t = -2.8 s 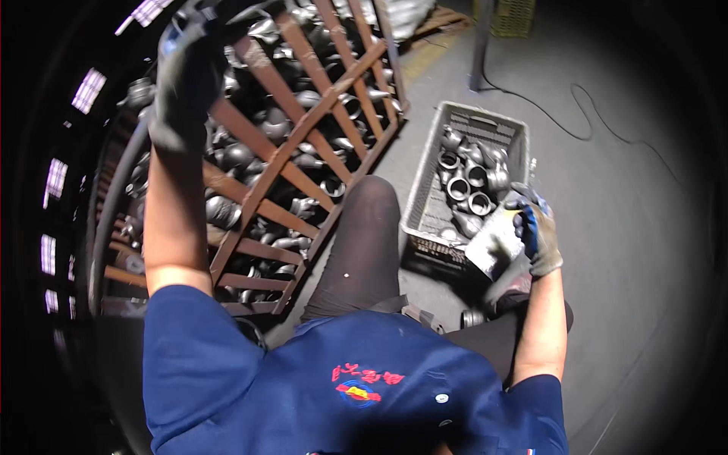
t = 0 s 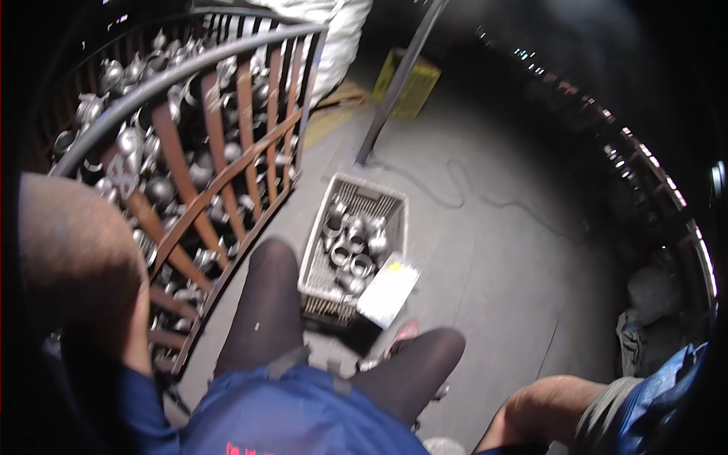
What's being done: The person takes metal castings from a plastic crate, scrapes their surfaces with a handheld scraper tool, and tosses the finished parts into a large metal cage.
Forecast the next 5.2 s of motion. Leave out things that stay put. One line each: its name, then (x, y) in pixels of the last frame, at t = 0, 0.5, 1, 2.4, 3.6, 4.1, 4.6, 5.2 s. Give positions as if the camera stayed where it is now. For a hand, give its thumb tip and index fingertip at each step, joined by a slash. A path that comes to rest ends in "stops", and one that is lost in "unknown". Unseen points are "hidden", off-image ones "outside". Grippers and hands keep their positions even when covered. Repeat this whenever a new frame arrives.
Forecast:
silver metal casting with spouts: (379, 243) (379, 243) (379, 243) (378, 246) (385, 198) (389, 200) (387, 210) (377, 237)
left hand: (146, 193)/(152, 157) (206, 253)/(209, 226) (204, 251)/(203, 225) (371, 248)/(370, 252) (367, 204)/(378, 208) (364, 205)/(367, 206) (374, 229)/(376, 218) (372, 238)/(378, 235)

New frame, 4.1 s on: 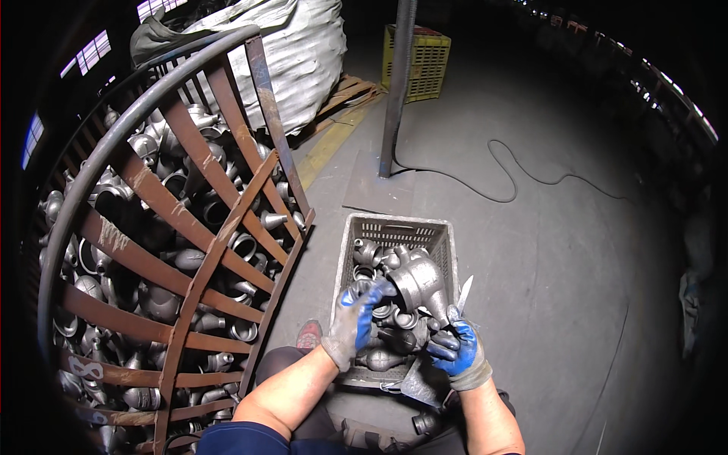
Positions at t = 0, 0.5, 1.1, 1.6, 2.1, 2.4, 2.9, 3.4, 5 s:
silver metal casting with spouts: (419, 283) (418, 298) (404, 348) (412, 326) (401, 314) (400, 315) stops
thin metal scraper blade: (461, 305) (453, 317) (458, 313) (472, 300) (435, 326) (434, 331) (436, 337) (436, 336) (439, 343)
left hand: (385, 289)/(391, 284) (406, 315)/(408, 292) (402, 337)/(411, 328) (398, 304)/(422, 303) (378, 294)/(401, 286) (376, 290)/(405, 286) (380, 289)/(407, 285) (375, 285)/(407, 286) (384, 290)/(409, 285)
right hand: (456, 309)/(436, 323) (449, 322)/(432, 332) (430, 349)/(424, 320) (435, 329)/(438, 299) (445, 345)/(442, 325) (438, 352)/(436, 327) (440, 351)/(437, 331) (434, 351)/(435, 326) (439, 352)/(438, 334)

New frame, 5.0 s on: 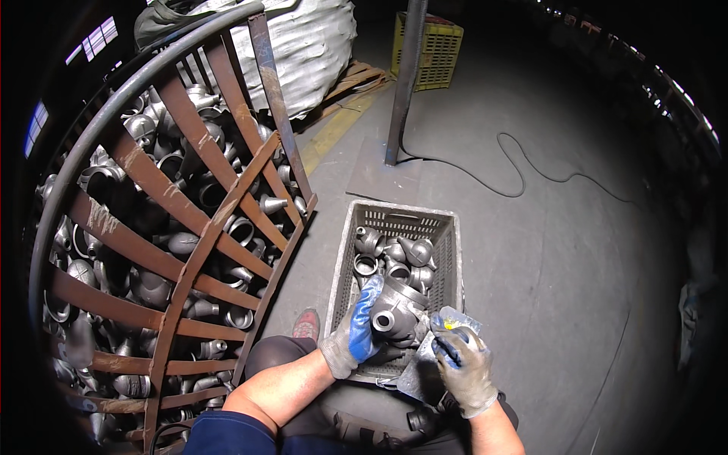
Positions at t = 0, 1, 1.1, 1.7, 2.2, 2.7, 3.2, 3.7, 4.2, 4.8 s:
thin metal scraper blade: (439, 341) (442, 397) (443, 396) (447, 387) (444, 341) (442, 344) (450, 344) (451, 344) (447, 344) (443, 345)
left hand: (384, 283)/(412, 278) (389, 273)/(419, 273) (389, 273)/(419, 273) (396, 289)/(421, 281) (383, 289)/(412, 285) (384, 285)/(415, 284) (388, 298)/(406, 285) (401, 313)/(408, 289) (398, 307)/(411, 287) (382, 294)/(402, 284)
right hand: (439, 351)/(439, 332) (448, 408)/(446, 394) (448, 407)/(446, 393) (449, 396)/(441, 384) (446, 354)/(447, 335) (442, 357)/(442, 335) (445, 353)/(446, 337) (448, 356)/(446, 337) (446, 355)/(447, 338) (449, 361)/(442, 333)

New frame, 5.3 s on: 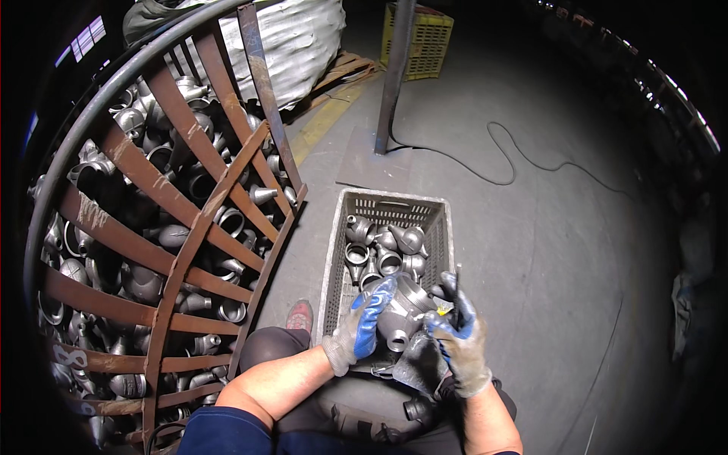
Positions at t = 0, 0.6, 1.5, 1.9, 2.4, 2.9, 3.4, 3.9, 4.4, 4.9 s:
silver metal casting with spouts: (404, 312) (407, 314) (402, 306) (397, 301) (398, 296) (404, 288) (417, 290) (413, 301) (400, 308) (388, 303)
thin metal scraper blade: (457, 296) (447, 300) (486, 296) (446, 326) (464, 309) (469, 300) (481, 293) (479, 289) (449, 296) (458, 300)
left hand: (386, 293)/(403, 281) (401, 311)/(412, 287) (389, 277)/(416, 275) (395, 298)/(407, 276) (382, 289)/(388, 270) (369, 260)/(369, 243) (379, 272)/(381, 247) (373, 261)/(412, 264) (376, 274)/(410, 277) (369, 265)/(408, 266)
right hand: (426, 317)/(445, 280) (422, 321)/(422, 302) (450, 312)/(447, 291) (434, 329)/(433, 300) (435, 323)/(435, 301) (432, 321)/(437, 303) (455, 311)/(446, 295) (459, 306)/(449, 295) (441, 315)/(441, 291) (463, 315)/(463, 290)

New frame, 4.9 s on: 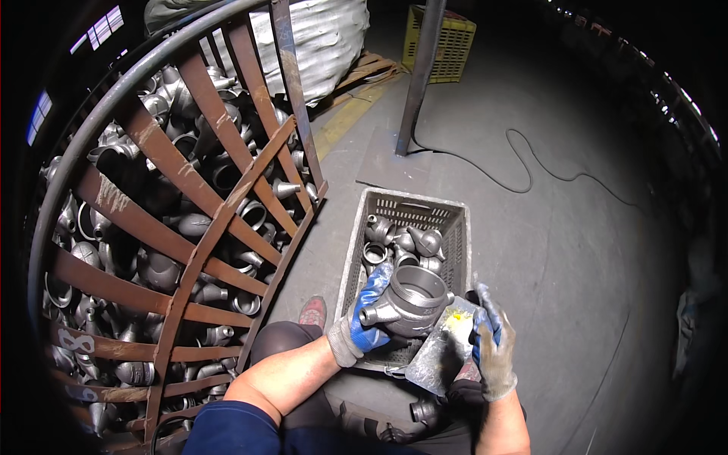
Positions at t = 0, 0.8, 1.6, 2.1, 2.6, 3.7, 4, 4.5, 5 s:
silver metal casting with spouts: (411, 303) (406, 300) (417, 316) (415, 315) (412, 301) (402, 295) stops
thin metal scraper blade: (477, 303) (456, 341) (457, 324) (455, 320) (459, 313) (439, 325) stops
left hand: (394, 264)/(432, 266) (385, 263)/(420, 268) (429, 306)/(442, 287) (431, 308)/(444, 289) (401, 266)/(432, 265) (379, 260)/(419, 265) stops
right hand: (481, 318)/(482, 293) (454, 355)/(451, 331) (435, 335)/(454, 294) (434, 335)/(452, 299) (454, 334)/(461, 301) (442, 346)/(442, 325) (439, 348)/(438, 327) (440, 345)/(439, 323) (440, 341)/(440, 319)

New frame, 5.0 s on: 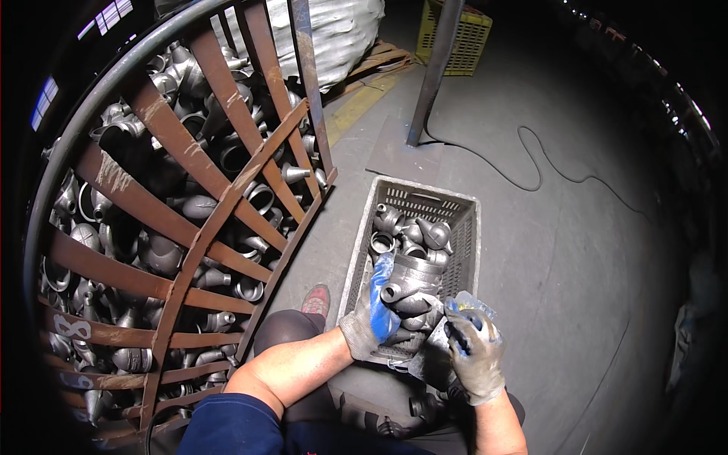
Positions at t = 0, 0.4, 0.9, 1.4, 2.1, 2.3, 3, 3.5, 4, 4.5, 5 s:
silver metal casting with spouts: (412, 287) (412, 287) (411, 286) (411, 286) (413, 284) (413, 283) (414, 287) (416, 288) (433, 301) (433, 301) (435, 312)
thin metal scraper blade: (448, 321) (444, 324) (441, 322) (440, 325) (440, 328) (447, 326) (443, 324) (456, 325) (468, 296) (467, 297) (474, 310)
left hand: (387, 249)/(427, 254) (389, 247)/(428, 256) (387, 249)/(428, 256) (388, 252)/(427, 254) (396, 263)/(414, 247) (391, 252)/(423, 255) (393, 252)/(430, 258) (395, 256)/(426, 260) (431, 311)/(444, 277) (435, 308)/(440, 270) (432, 297)/(449, 288)
right hand: (448, 337)/(450, 313) (444, 345)/(443, 319) (444, 342)/(445, 320) (445, 342)/(446, 321) (448, 338)/(443, 318) (451, 340)/(450, 316) (449, 345)/(446, 320) (443, 341)/(454, 310) (430, 325)/(458, 277) (424, 326)/(458, 279) (450, 329)/(457, 305)

